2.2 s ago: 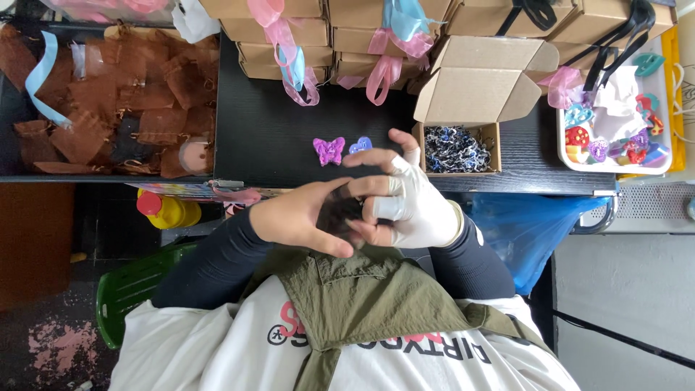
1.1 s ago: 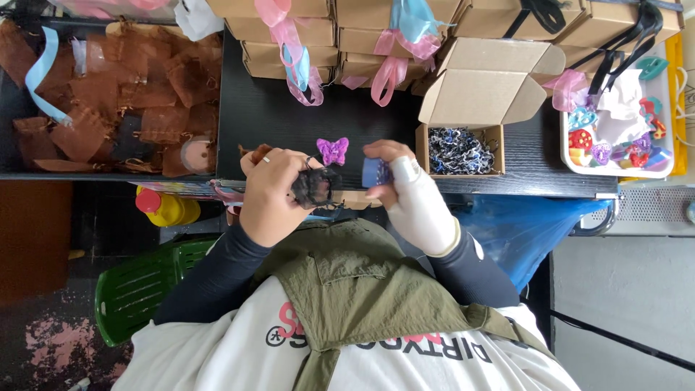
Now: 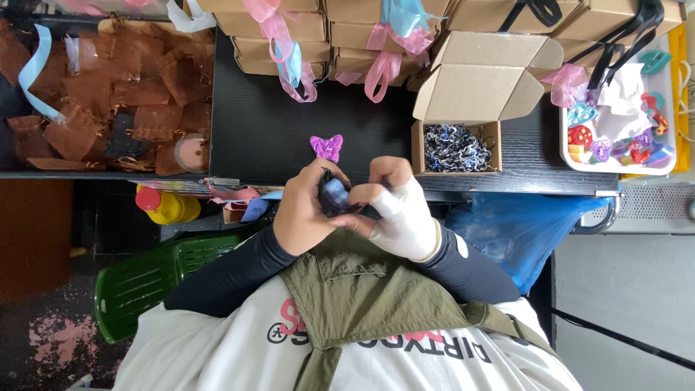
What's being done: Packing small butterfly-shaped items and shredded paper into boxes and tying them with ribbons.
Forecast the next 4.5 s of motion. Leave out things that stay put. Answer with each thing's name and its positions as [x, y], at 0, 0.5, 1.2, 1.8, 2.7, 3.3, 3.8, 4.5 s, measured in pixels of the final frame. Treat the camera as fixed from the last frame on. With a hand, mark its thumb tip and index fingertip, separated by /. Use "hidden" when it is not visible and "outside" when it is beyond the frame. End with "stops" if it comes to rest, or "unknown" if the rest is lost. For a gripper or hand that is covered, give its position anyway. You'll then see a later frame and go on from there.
blue heart-shaped trinket: [336, 194] [363, 224] [400, 212] [456, 183] [479, 131] [472, 126] [487, 125] [487, 125]
purple butterfly trinket: [327, 147] [327, 147] [327, 147] [327, 147] [327, 147] [327, 147] [338, 139] [446, 192]
black organza pouch: [335, 197] [368, 215] [408, 209] [468, 182] [475, 124] [471, 125] [486, 125] [486, 125]
brown organza pouch: hidden hidden hidden hidden [285, 138] [246, 150] [260, 139] [378, 140]
left hand: [361, 219]/[341, 182] [359, 189]/[371, 199] [372, 146]/[384, 154] [425, 164]/[419, 149] [370, 160]/[363, 154] [343, 161]/[310, 101] [342, 158]/[335, 124] [440, 206]/[450, 168]
right hand: [337, 231]/[359, 194] [381, 236]/[404, 217] [460, 241]/[480, 234] [437, 203]/[446, 168] [462, 130]/[469, 115] [461, 143]/[479, 119] [487, 151]/[495, 152] [447, 224]/[428, 145]

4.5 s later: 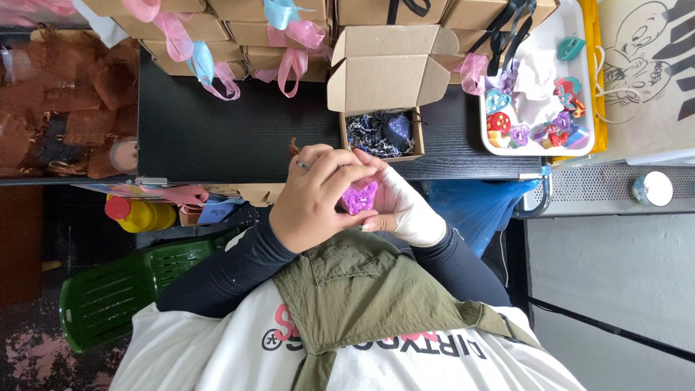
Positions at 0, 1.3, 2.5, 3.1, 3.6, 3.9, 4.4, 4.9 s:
purple butterfly trinket: [359, 197] [370, 229] [383, 251] [388, 245] [376, 200] [373, 199] [357, 203] [351, 182]
brown organza pouch: [295, 149] [327, 192] [329, 237] [342, 214] [337, 195] [346, 199] [346, 203] [343, 192]
left hand: [368, 210]/[367, 172] [230, 198]/[295, 160] [353, 203]/[340, 199] [345, 243]/[372, 200] [342, 198]/[343, 177] [350, 202]/[351, 182] [366, 223]/[360, 193] [372, 213]/[362, 172]
right hand: [367, 228]/[352, 150] [389, 244]/[360, 216] [402, 268]/[366, 245] [397, 270]/[374, 233] [373, 236]/[381, 184] [367, 231]/[374, 176] [360, 232]/[350, 184] [354, 213]/[359, 200]

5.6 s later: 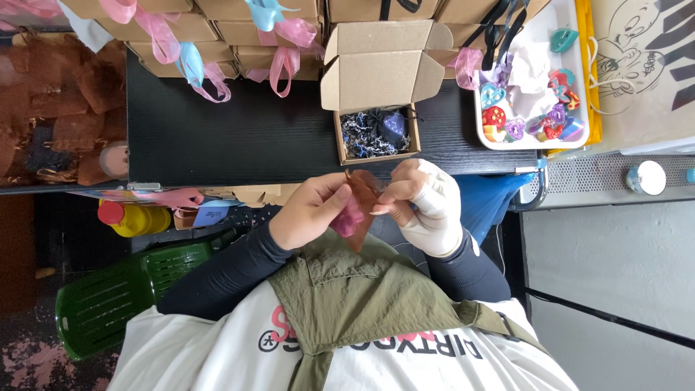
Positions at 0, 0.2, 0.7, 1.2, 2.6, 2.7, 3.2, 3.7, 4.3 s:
purple butterfly trinket: [346, 219] [341, 221] [316, 206] [350, 198] [364, 149] [362, 148] [354, 153] stops
brown organza pouch: [355, 209] [348, 215] [322, 204] [356, 198] [369, 151] [368, 150] [360, 156] stops
cardboard box with shredded paper: [377, 119] [377, 119] [377, 119] [377, 119] [376, 134] [375, 133] [370, 137] stops
left hand: [346, 195]/[369, 197] [350, 186]/[361, 188] [302, 150]/[328, 140] [339, 148]/[355, 133] [351, 156]/[351, 144] [350, 164]/[352, 142] [355, 169]/[349, 135] [353, 190]/[324, 111] [349, 189]/[309, 107]
right hand: [368, 208]/[381, 200] [358, 214]/[372, 201] [363, 225]/[375, 223] [351, 227]/[357, 182] [385, 170]/[385, 161] [385, 181]/[390, 166] [383, 182]/[403, 159] [384, 182]/[402, 159] [400, 197]/[391, 176]

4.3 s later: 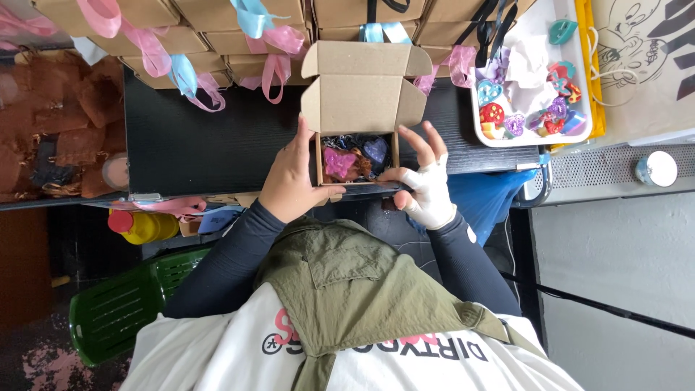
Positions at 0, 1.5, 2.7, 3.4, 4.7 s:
cardboard box with shredded paper: [357, 147] [356, 152] [361, 187] [361, 190] [339, 158]
left hand: [343, 193]/[297, 115] [342, 200]/[288, 114] [337, 212]/[331, 165] [344, 215]/[295, 138] [318, 179]/[328, 168]
right hand: [391, 201]/[384, 179] [373, 208]/[390, 185] [375, 226]/[394, 169] [387, 209]/[431, 151] [371, 183]/[365, 175]

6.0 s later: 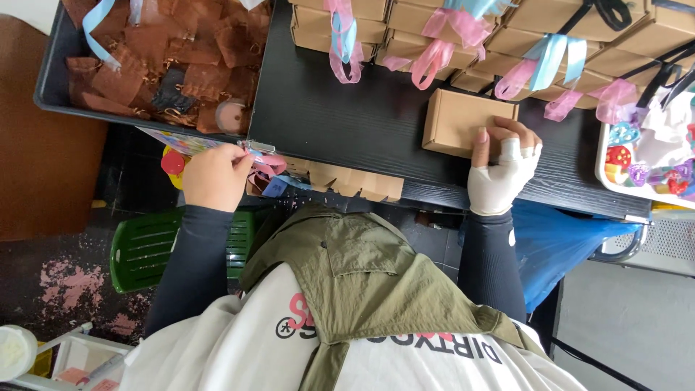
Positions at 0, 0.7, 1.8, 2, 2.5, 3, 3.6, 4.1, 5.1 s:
cardboard box with shredded paper: [469, 125] [469, 125] [469, 125] [469, 125] [469, 125] [469, 125] [493, 131] [502, 143] [536, 127]
pink satin ribbon: [267, 164] [243, 158] [402, 179] [416, 188] [402, 183] [400, 188] [454, 181] [519, 210] [494, 193]
left hand: [253, 156]/[242, 158] [215, 139]/[204, 152] [354, 191]/[367, 170] [354, 194]/[355, 187] [327, 172]/[319, 173] [310, 190]/[326, 195] [384, 183]/[414, 176] [450, 166]/[459, 159] [450, 174]/[436, 195]
right hand: [479, 130]/[488, 133] [486, 131]/[490, 134] [459, 186]/[451, 157] [481, 187]/[482, 158] [482, 193]/[487, 195] [464, 216]/[494, 200] [487, 172]/[535, 110] [490, 188]/[540, 140] [500, 154]/[556, 127]

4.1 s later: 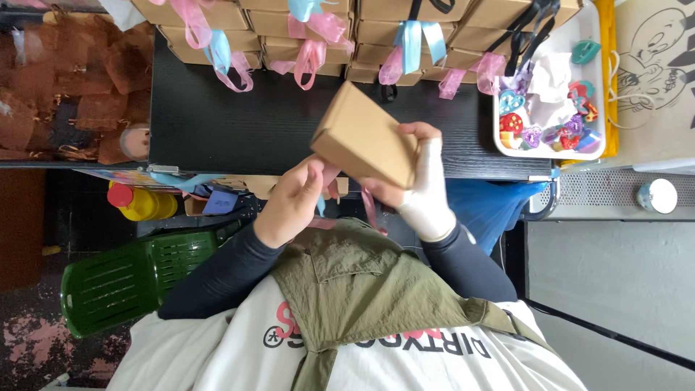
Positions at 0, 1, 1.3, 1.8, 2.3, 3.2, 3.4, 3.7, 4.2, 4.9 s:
cardboard box with shredded paper: [366, 137] [396, 114] [392, 119] [392, 119] [392, 119] [364, 137] [346, 142] [343, 164] [328, 185] [327, 157]
pink satin ribbon: [367, 204] [339, 192] [334, 197] [356, 191] [380, 184] [335, 189] [337, 215] [355, 204] [384, 187] [395, 167]
left hand: [316, 170]/[341, 157] [323, 177]/[322, 198] [326, 183]/[334, 198] [318, 191]/[320, 195] [310, 204]/[328, 207] [330, 168]/[354, 161] [333, 162]/[342, 159] [313, 169]/[327, 148] [309, 178]/[318, 141] [316, 158]/[281, 97]
right hand: [364, 183]/[403, 127] [387, 143]/[427, 109] [375, 151]/[411, 116] [388, 195]/[385, 191] [430, 181]/[432, 173] [365, 187]/[400, 140] [341, 209]/[386, 149] [402, 184]/[371, 156] [404, 185]/[405, 194] [435, 169]/[445, 152]

